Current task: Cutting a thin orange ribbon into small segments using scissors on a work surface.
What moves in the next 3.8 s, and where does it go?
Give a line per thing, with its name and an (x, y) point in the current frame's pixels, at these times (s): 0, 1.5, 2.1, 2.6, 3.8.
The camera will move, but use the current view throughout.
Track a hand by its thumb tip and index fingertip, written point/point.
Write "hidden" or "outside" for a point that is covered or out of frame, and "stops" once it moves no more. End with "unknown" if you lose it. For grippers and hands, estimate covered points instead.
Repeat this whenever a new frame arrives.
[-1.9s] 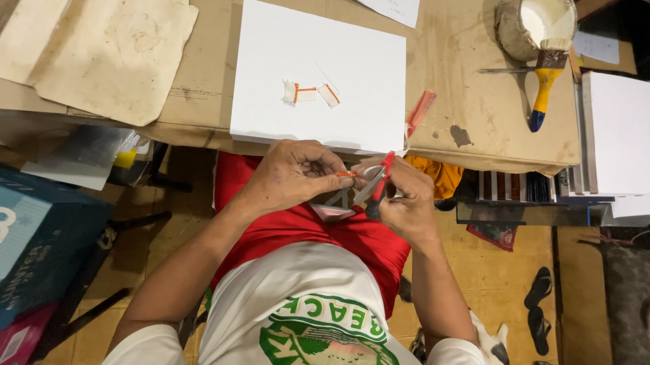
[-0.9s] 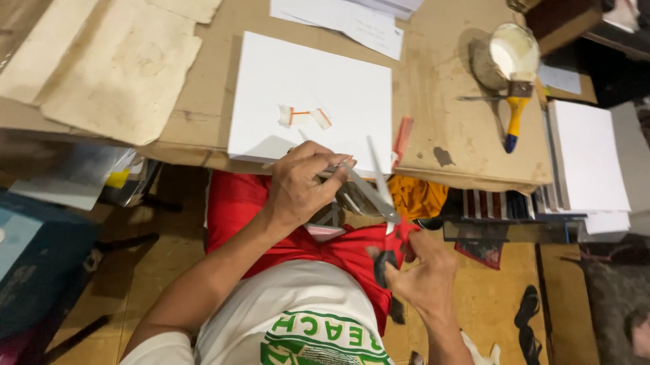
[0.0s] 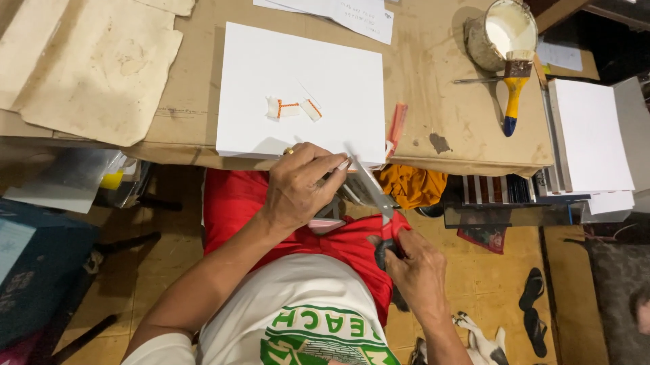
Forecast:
red and black handled scissors: (384, 206) (387, 167) stops
long white ribbon with orange edge: (350, 182) (365, 195) (367, 197) (360, 194) (358, 202)
left hand: (342, 158)/(343, 159) (354, 195)/(355, 182) (353, 201)/(360, 194) (344, 199)/(355, 186) (347, 205)/(355, 200)
right hand: (384, 247)/(392, 246) (356, 198)/(363, 194) stops

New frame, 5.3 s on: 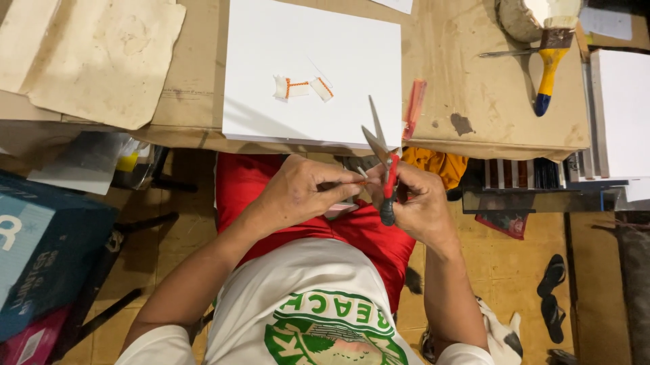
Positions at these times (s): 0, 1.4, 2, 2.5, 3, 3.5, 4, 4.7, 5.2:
red and black handled scissors: (386, 158) (381, 171) (378, 167) (374, 170) (374, 166) (449, 146) hidden hidden (430, 79)
long white ribbon with orange edge: (368, 177) (428, 107) (424, 110) (427, 110) (431, 113) (435, 114) (435, 114) (435, 114) (446, 115)
short orange-edged ribbon segment: hidden hidden hidden hidden hidden (346, 110) (301, 83) (299, 59) (276, 57)
left hand: (355, 186)/(362, 182) (380, 116)/(380, 110) (377, 116)/(378, 110) (375, 119)/(380, 115) (375, 119)/(380, 117) (353, 112)/(346, 106) (296, 71)/(295, 73) (285, 56)/(291, 40) (262, 59)/(275, 43)
right hand: (358, 187)/(367, 186) (370, 212)/(365, 216) (360, 205)/(363, 213) (355, 210)/(361, 216) (354, 206)/(362, 214) (409, 179)/(413, 183) (554, 283)/(555, 258) (490, 228)/(506, 218) (403, 123)/(411, 115)

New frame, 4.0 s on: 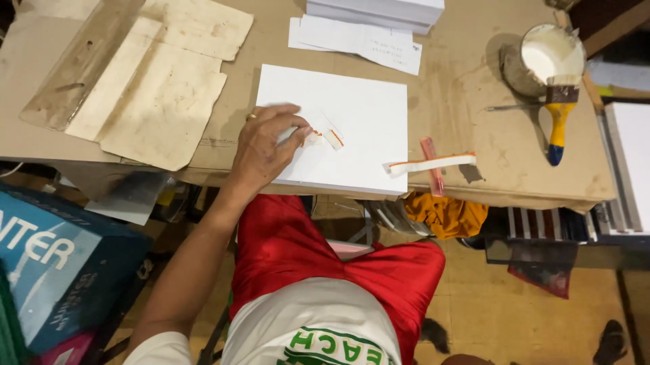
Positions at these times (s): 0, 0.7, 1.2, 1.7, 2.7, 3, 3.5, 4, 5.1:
red and black handled scissors: hidden hidden (427, 131) (454, 125) (418, 168) (409, 180) (408, 186) (411, 187) (387, 200)
long white ribbon with orange edge: (432, 163) (432, 163) (441, 164) (428, 150) (387, 188) (381, 196) (378, 200) (382, 203) (375, 214)
translucent red plastic tool: (433, 166) (433, 166) (431, 168) (430, 169) (526, 152) stops
short orange-edged ribbon segment: (311, 135) (310, 115) (290, 114) (296, 126) stops
left hand: (307, 126)/(306, 127) (299, 113)/(304, 101) (279, 115)/(290, 103) (340, 153)/(344, 142) (367, 195)/(369, 170) (368, 201)/(370, 179) (369, 199)/(369, 188) (367, 200)/(367, 193) (373, 217)/(367, 205)
right hand: (562, 338)/(563, 311) (493, 275)/(509, 265) (405, 170)/(411, 163) (429, 166)/(441, 158) (395, 194)/(404, 190) (390, 204)/(402, 209) (388, 206)/(401, 216) (388, 209)/(402, 216) (379, 213)/(395, 224)

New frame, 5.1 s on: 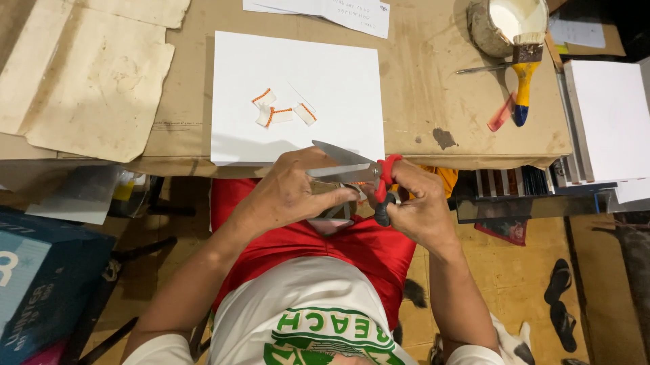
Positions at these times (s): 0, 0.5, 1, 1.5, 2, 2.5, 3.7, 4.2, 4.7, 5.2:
red and black handled scissors: (370, 172) (371, 177) (367, 179) (367, 180) (450, 188) (349, 196) (341, 191) (342, 184) (345, 183) (400, 153)
long white ribbon with orange edge: (361, 190) (362, 197) (357, 201) (358, 202) (427, 75) (370, 122) (370, 130) stops
short orange-edged ribbon segment: hidden hidden hidden hidden hidden hidden hidden hidden (330, 132) (309, 140)
left hand: (358, 192)/(350, 180) (360, 192)/(351, 187) (357, 200)/(344, 197) (366, 185)/(341, 197) (389, 77)/(382, 91) (329, 124)/(332, 125) (327, 135)/(332, 133) (327, 138)/(333, 136) (326, 138)/(332, 135) (309, 144)/(312, 133)
right hand: (363, 187)/(379, 197) (357, 190)/(378, 202) (357, 192)/(376, 204) (360, 191)/(378, 201) (404, 218)/(410, 211) (348, 239)/(338, 241) (324, 231)/(333, 237) (332, 225)/(334, 236) (328, 225)/(334, 231) (362, 193)/(367, 195)

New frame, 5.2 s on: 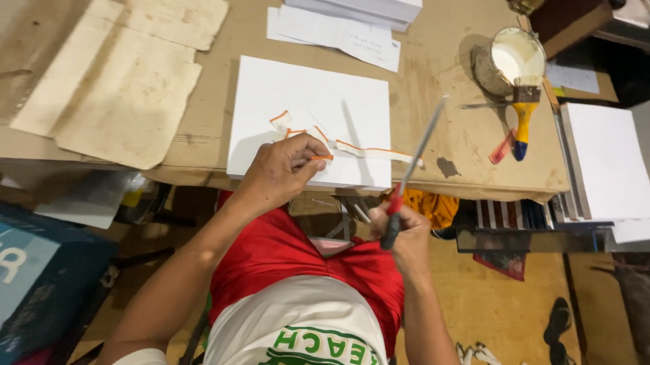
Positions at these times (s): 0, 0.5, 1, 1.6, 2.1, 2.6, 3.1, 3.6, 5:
red and black handled scissors: (406, 177) (404, 163) (411, 148) (366, 109) (370, 115) (351, 147) (354, 155) (360, 155) (368, 156)
long white ribbon with orange edge: (379, 153) (379, 153) (379, 153) (355, 148) (357, 151) (348, 172) (352, 178) (353, 177) (356, 189)
short orange-edged ribbon segment: (321, 159) (300, 133) (284, 116) (282, 123) stops
left hand: (322, 163)/(326, 153) (290, 130)/(294, 126) (278, 114)/(282, 106) (283, 122)/(285, 116) (313, 154)/(316, 139) (341, 173)/(343, 161) (346, 176)/(345, 166) (343, 176)/(342, 170) (346, 177)/(351, 175)
right hand: (368, 212)/(373, 215) (365, 201)/(371, 205) (371, 182)/(383, 170) (358, 157)/(360, 140) (353, 153)/(358, 141) (356, 180)/(363, 178) (373, 188)/(377, 187) (359, 186)/(365, 188) (350, 189)/(365, 191)

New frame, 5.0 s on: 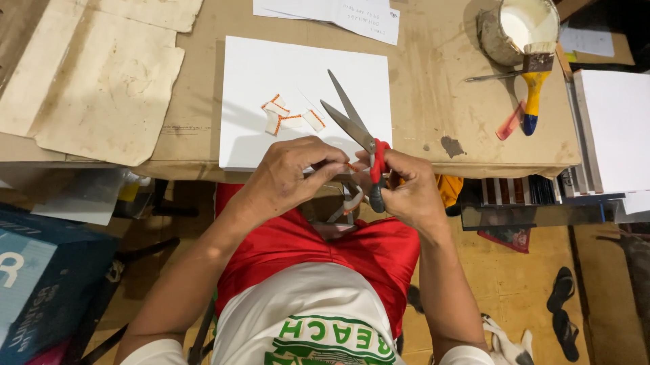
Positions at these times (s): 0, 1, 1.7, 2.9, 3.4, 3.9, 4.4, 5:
red and black handled scissors: (367, 142) (365, 147) (370, 147) (471, 119) (357, 223) (346, 197) stops
long white ribbon with orange edge: (355, 177) (354, 179) (347, 176) (355, 117) (362, 132) (362, 144) (361, 145) (364, 151)
left hand: (344, 166)/(349, 164) (340, 174)/(346, 172) (345, 190)/(342, 166) (327, 135)/(330, 127) (333, 136)/(334, 140) (327, 146)/(332, 145) (327, 146)/(332, 147) (331, 155)/(337, 157)
right hand: (349, 178)/(365, 180) (349, 183)/(365, 186) (349, 180)/(361, 182) (441, 146)/(433, 146) (355, 266)/(346, 262) (334, 242)/(333, 244) (328, 246)/(335, 253) (329, 244)/(336, 254)

